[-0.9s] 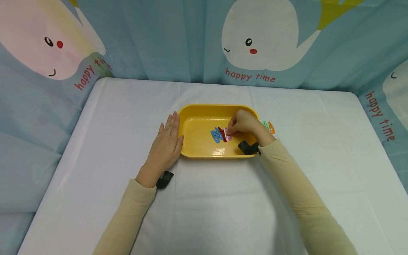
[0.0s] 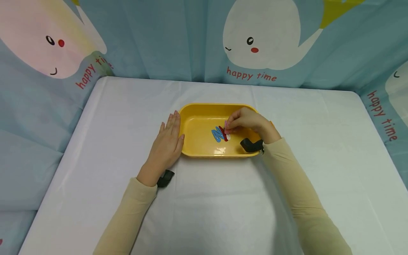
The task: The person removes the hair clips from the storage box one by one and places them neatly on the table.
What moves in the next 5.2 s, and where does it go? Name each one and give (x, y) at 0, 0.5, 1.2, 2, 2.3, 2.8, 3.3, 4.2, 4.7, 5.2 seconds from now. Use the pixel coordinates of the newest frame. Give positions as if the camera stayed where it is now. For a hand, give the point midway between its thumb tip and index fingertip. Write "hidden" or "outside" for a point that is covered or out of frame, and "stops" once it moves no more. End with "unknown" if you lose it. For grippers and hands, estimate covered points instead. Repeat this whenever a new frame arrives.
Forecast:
pink hair clip: (226, 127) (227, 123) (242, 121) (254, 123) (257, 122) (262, 120) (268, 120) (277, 123) (277, 126) (277, 127)
right hand: (223, 127) (224, 122) (239, 119) (253, 121) (255, 121) (261, 119) (268, 119) (276, 122) (276, 124) (274, 126)

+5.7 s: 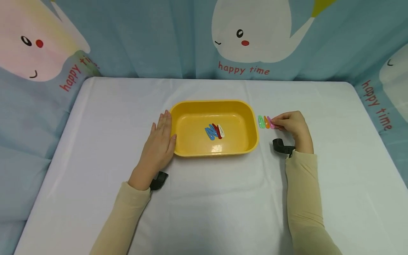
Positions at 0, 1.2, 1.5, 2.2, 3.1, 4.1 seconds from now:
right hand: (270, 121) (272, 121) (273, 121) (272, 118) (266, 115) (229, 116)

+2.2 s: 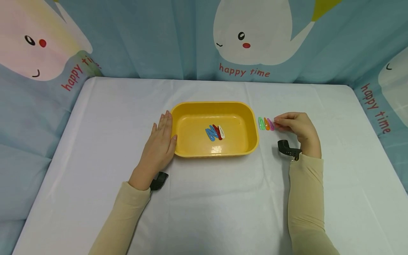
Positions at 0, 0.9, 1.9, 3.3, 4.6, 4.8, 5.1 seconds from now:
right hand: (272, 119) (266, 117) (229, 118) (218, 129) stops

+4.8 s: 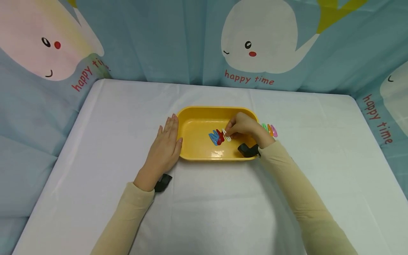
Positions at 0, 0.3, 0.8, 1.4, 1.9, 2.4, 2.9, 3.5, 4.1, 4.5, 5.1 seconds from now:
white hair clip: (227, 136) (226, 135) (224, 132) (230, 128) (238, 126) (241, 126) (244, 126) (248, 128) (251, 129) (252, 128) (263, 125)
right hand: (223, 134) (222, 133) (221, 131) (229, 126) (236, 125) (240, 126) (243, 125) (248, 128) (250, 128) (252, 128) (263, 125)

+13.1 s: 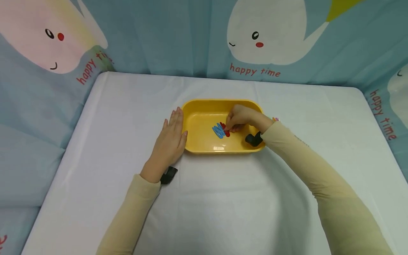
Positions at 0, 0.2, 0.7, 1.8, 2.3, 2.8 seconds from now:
red hair clip: (226, 130) (227, 130) (228, 127) (238, 118) (243, 117) (258, 122)
right hand: (223, 130) (224, 128) (225, 125) (235, 115) (242, 115) (257, 121)

